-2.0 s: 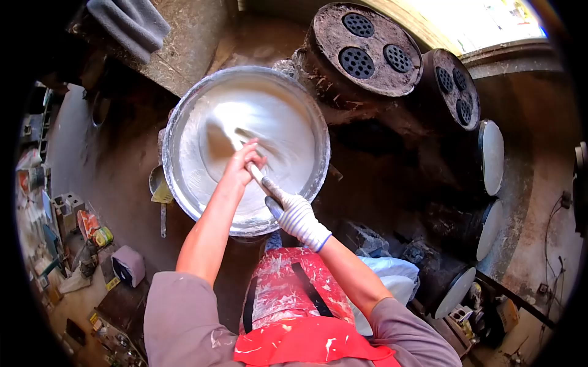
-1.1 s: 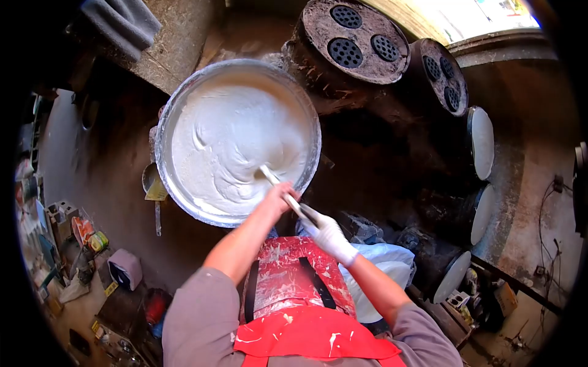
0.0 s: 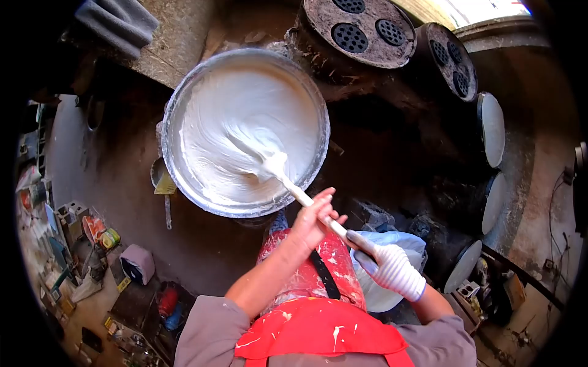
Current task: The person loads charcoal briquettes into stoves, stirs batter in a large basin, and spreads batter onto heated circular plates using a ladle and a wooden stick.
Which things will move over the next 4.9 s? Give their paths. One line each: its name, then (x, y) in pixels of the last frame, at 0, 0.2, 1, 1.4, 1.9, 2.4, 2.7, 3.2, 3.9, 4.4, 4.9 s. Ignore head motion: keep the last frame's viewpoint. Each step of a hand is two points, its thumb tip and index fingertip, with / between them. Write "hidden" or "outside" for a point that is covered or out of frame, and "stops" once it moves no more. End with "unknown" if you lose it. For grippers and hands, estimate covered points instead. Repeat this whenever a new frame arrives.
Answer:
long-handled ladle: (303, 199) (288, 193) (225, 87) (310, 110) (266, 198) (241, 72) (318, 104) (307, 215) (259, 195) (263, 187) (263, 187)
left hand: (329, 198)/(332, 192) (295, 182)/(297, 181) (234, 74)/(236, 69) (326, 108)/(328, 105) (291, 185)/(295, 174) (244, 60)/(245, 55) (330, 101)/(331, 99) (326, 204)/(332, 199) (263, 200)/(251, 197) (305, 247)/(291, 246) (325, 243)/(312, 244)
right hand: (352, 251)/(345, 230) (315, 226)/(310, 208) (269, 96)/(247, 88) (343, 147)/(338, 133) (335, 246)/(320, 228) (295, 72)/(272, 68) (357, 138)/(348, 124) (357, 268)/(349, 246) (333, 218)/(329, 201) (407, 110)/(406, 113) (404, 106)/(404, 107)

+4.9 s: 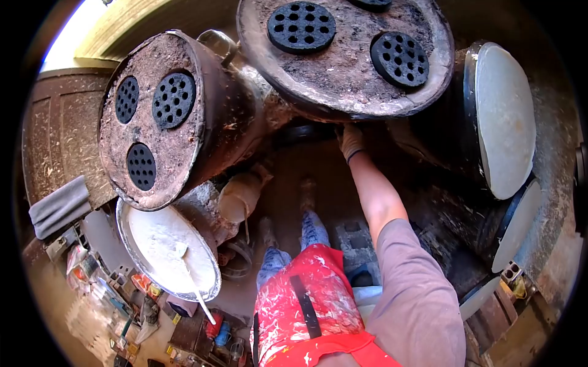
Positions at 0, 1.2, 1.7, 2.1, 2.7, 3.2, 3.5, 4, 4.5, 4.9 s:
left hand: (236, 334)/(232, 331) (227, 333)/(226, 330) (217, 300)/(217, 297) (214, 299)/(215, 296) (220, 332)/(222, 330) (252, 328)/(251, 325) (226, 313)/(225, 309) (183, 295)/(182, 289) (227, 328)/(224, 322) (242, 333)/(237, 325)
right hand: (343, 118)/(345, 119) (329, 131)/(326, 135) (252, 146)/(254, 144) (246, 155)/(255, 147) (321, 225)/(320, 222) (340, 121)/(337, 126) (327, 130)/(326, 134) (290, 141)/(293, 148) (295, 149)/(297, 149) (307, 144)/(311, 143)

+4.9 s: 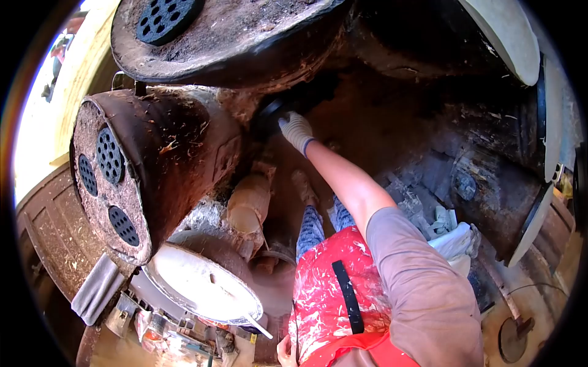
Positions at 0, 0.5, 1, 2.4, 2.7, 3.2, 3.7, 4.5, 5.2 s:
large thin round pancake: (507, 37) (507, 37) (507, 37) hidden hidden (505, 310) (426, 273) (436, 277) (436, 277)
left hand: (295, 344)/(288, 336) (297, 341)/(293, 331) (294, 339)/(287, 328) (323, 317)/(311, 297) (279, 299)/(274, 283) (287, 298)/(288, 287) (280, 324)/(279, 316) (292, 343)/(296, 342) (299, 342)/(300, 338)
right hand: (281, 119)/(287, 115) (303, 131)/(306, 132) (311, 148)/(310, 154) unknown

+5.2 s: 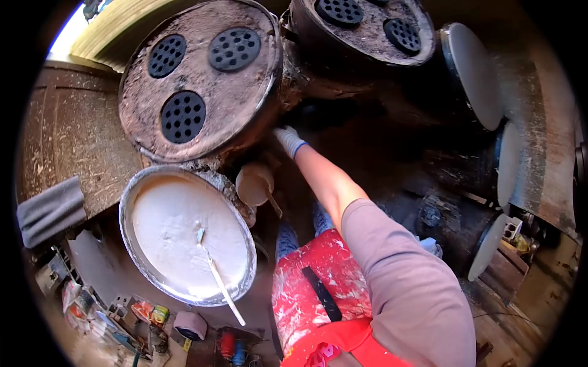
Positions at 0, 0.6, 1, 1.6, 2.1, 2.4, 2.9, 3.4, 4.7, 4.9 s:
long-handled ladle: (217, 276) (217, 276) (217, 276) (217, 276) (217, 276) (217, 276) (228, 270) (212, 309) (205, 261) (186, 301)
flat wooden spreading stick: (273, 202) (273, 202) (273, 202) (273, 202) (274, 196) (274, 215) (273, 212) (270, 213) (292, 279) (283, 304)
left hand: (273, 340)/(274, 335) (265, 328)/(264, 323) (278, 326)/(274, 322) (301, 342)/(295, 338) (264, 349)/(253, 348) (238, 324)/(227, 319) (248, 305)/(238, 298) (226, 328)/(217, 317) (203, 274)/(203, 271) (185, 318)/(188, 314)
right hand: (274, 129)/(278, 127) (293, 124)/(293, 123) (350, 94)/(352, 95) (352, 94)/(354, 96) (270, 195)/(274, 197) (288, 224)/(290, 228) (285, 220)/(286, 225) (274, 210)/(277, 218) (333, 308)/(329, 300) (336, 334)/(332, 322)

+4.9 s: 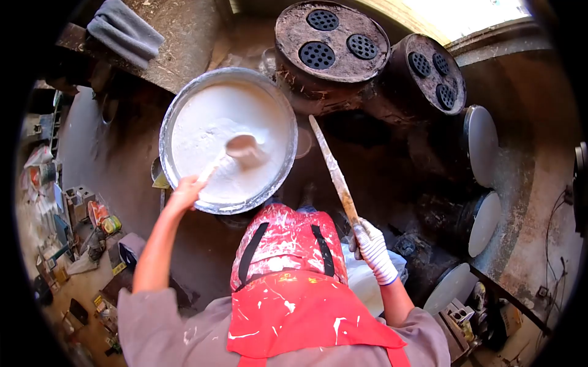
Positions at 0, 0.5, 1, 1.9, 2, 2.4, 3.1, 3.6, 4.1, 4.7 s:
long-handled ladle: (202, 179) (191, 168) (236, 157) (201, 190) (173, 191) (195, 190) (237, 210) (362, 162) (487, 180) (484, 180)
flat wooden spreading stick: (336, 176) (313, 188) (276, 163) (259, 179) (246, 179) (303, 183) (337, 160) (424, 205) (494, 219) (487, 207)
left hand: (204, 181)/(205, 183) (192, 168)/(197, 172) (235, 161)/(235, 163) (198, 188)/(203, 185) (169, 199)/(174, 188) (206, 184)/(210, 182) (247, 209)/(249, 204) (381, 177)/(378, 177) (506, 189)/(501, 189) (499, 190)/(499, 184)
right hand: (357, 225)/(351, 222) (343, 242)/(342, 225) (294, 189)/(297, 187) (306, 216)/(302, 199) (312, 227)/(305, 205) (358, 233)/(357, 209) (365, 234)/(368, 209) (414, 264)/(422, 252) (478, 250)/(485, 245) (473, 225)/(480, 223)

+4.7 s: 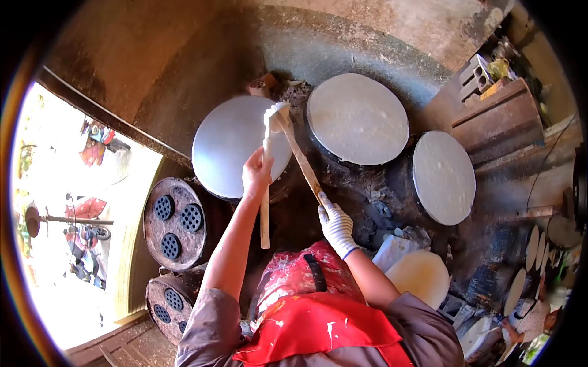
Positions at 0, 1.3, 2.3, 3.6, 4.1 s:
long-handled ladle: (266, 170) (218, 150) (209, 179) (205, 192) (207, 204)
flat wooden spreading stick: (304, 165) (253, 138) (232, 135) (233, 142) (235, 147)
left hand: (271, 158)/(266, 148) (221, 147)/(218, 130) (210, 168)/(201, 159) (199, 180)/(203, 179) (203, 190)/(206, 193)
right hand: (322, 210)/(322, 195) (249, 163)/(255, 156) (243, 167)/(248, 157) (263, 161)/(260, 155) (272, 152)/(266, 146)

